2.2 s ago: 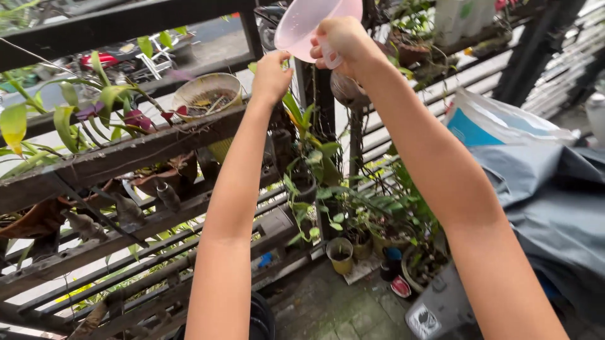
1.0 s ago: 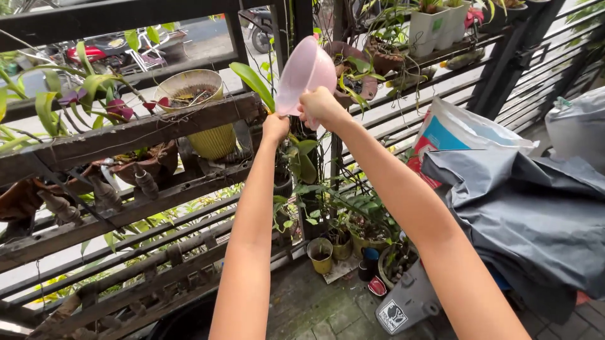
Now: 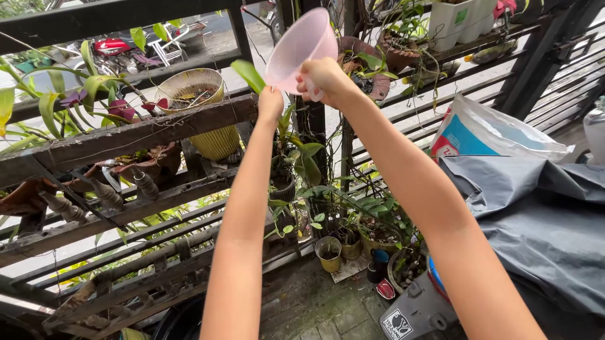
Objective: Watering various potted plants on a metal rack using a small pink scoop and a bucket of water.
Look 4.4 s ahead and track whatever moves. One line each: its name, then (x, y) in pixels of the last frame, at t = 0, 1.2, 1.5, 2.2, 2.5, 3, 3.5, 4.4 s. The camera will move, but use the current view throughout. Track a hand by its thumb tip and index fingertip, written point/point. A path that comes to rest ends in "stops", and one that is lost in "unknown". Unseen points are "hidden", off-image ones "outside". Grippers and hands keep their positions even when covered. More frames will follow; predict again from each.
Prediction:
pink plastic water scoop: (302, 53) (296, 70) (297, 72) (295, 84) (284, 127) outside outside outside
left hand: (276, 88)/(276, 85) (276, 124)/(276, 127) (278, 125)/(280, 127) (274, 143)/(272, 136) (258, 175)/(257, 171) outside outside outside
right hand: (303, 68)/(300, 73) (296, 92)/(296, 99) (292, 98)/(294, 107) (293, 119)/(297, 113) (282, 160)/(285, 160) outside outside outside

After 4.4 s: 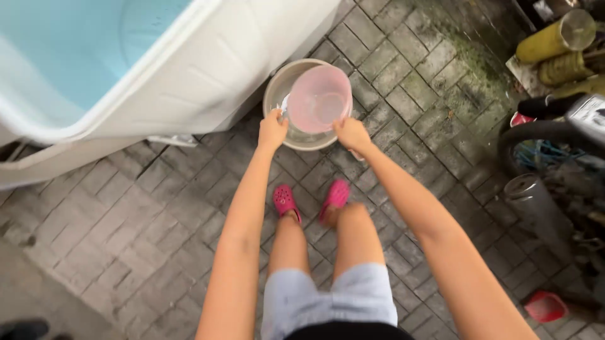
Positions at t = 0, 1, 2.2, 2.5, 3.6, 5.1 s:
pink plastic water scoop: (320, 99) (317, 129) outside outside hidden hidden
left hand: (287, 120)/(280, 110) (292, 131)/(283, 114) outside outside unknown
right hand: (335, 125)/(341, 133) (331, 148)/(329, 162) outside outside unknown

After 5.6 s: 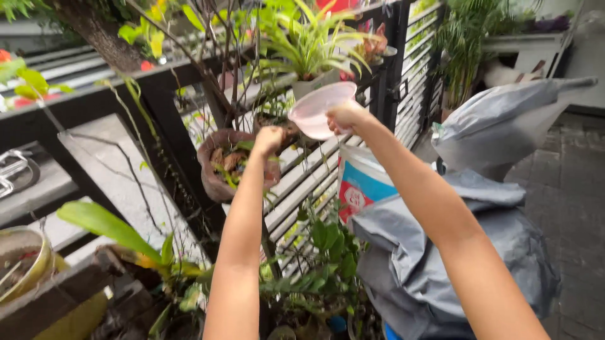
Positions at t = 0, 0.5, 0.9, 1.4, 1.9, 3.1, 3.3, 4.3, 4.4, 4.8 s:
pink plastic water scoop: (321, 110) (306, 103) (308, 94) (312, 92) (319, 99) (306, 243) (298, 245) (312, 229) (315, 226) (332, 207)
left hand: (279, 132)/(281, 141) (281, 124)/(282, 123) (281, 126)/(282, 124) (285, 125)/(290, 122) (297, 123)/(299, 120) (281, 270)/(279, 263) (279, 281)/(283, 275) (288, 263)/(289, 258) (291, 258)/(291, 253) (311, 232)/(314, 228)
right hand: (325, 112)/(328, 116) (309, 112)/(310, 119) (307, 104)/(310, 109) (314, 102)/(314, 107) (327, 103)/(328, 110) (321, 261)/(325, 266) (314, 265)/(320, 269) (322, 250)/(329, 253) (325, 246)/(331, 248) (338, 226)/(343, 230)

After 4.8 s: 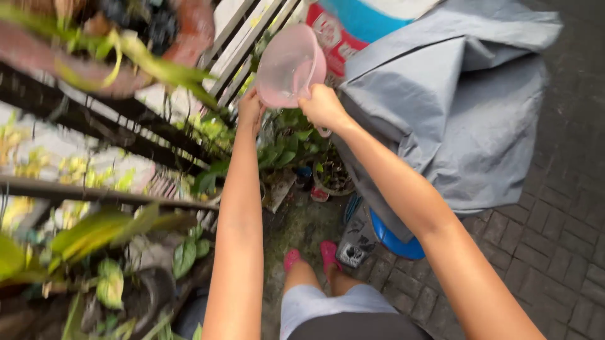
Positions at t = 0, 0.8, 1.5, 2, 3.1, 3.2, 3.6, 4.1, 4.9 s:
pink plastic water scoop: (291, 67) (332, 28) (306, 24) (298, 37) (231, 256) (236, 299) outside outside outside
left hand: (261, 93)/(264, 86) (300, 68)/(295, 56) (280, 68)/(283, 62) (283, 79)/(280, 66) (233, 278)/(218, 277) (244, 318)/(229, 325) outside outside outside
right hand: (301, 98)/(309, 102) (332, 63)/(336, 74) (308, 61)/(319, 56) (303, 75)/(312, 69) (265, 266)/(278, 263) (271, 304)/(280, 298) outside outside outside

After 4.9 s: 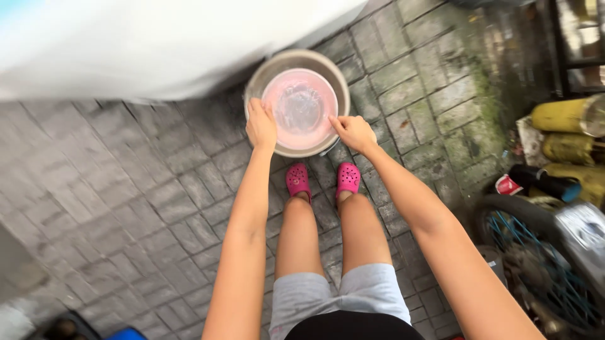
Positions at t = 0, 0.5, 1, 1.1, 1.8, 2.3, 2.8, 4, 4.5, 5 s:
pink plastic water scoop: (300, 108) (521, 18) outside outside outside outside outside outside outside outside
left hand: (270, 104)/(261, 102) outside outside outside outside outside outside outside outside outside
right hand: (330, 116)/(334, 124) (514, 79)/(501, 116) outside outside outside outside outside outside outside outside

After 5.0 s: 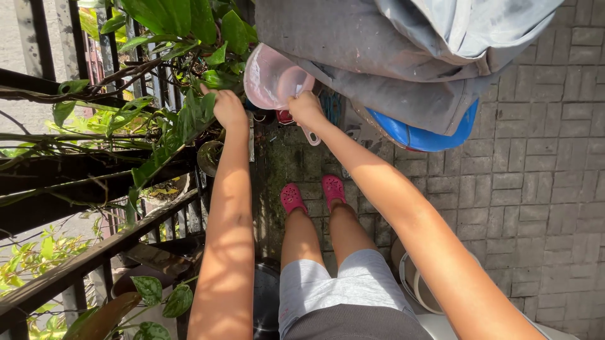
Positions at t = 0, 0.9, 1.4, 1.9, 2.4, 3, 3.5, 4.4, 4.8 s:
pink plastic water scoop: (279, 78) (294, 82) (234, 82) (164, 89) (112, 109) (132, 124) (177, 198) hidden outside
left hand: (230, 99)/(219, 93) (264, 87)/(264, 75) (194, 95)/(195, 93) (159, 126)/(154, 114) (137, 145)/(138, 143) (144, 171)/(141, 168) (159, 214)/(139, 208) outside outside
right hand: (289, 98)/(294, 111) (301, 92)/(304, 102) (251, 104)/(257, 116) (197, 120)/(212, 127) (153, 135)/(165, 129) (175, 146)/(185, 150) (227, 204)/(240, 210) outside outside

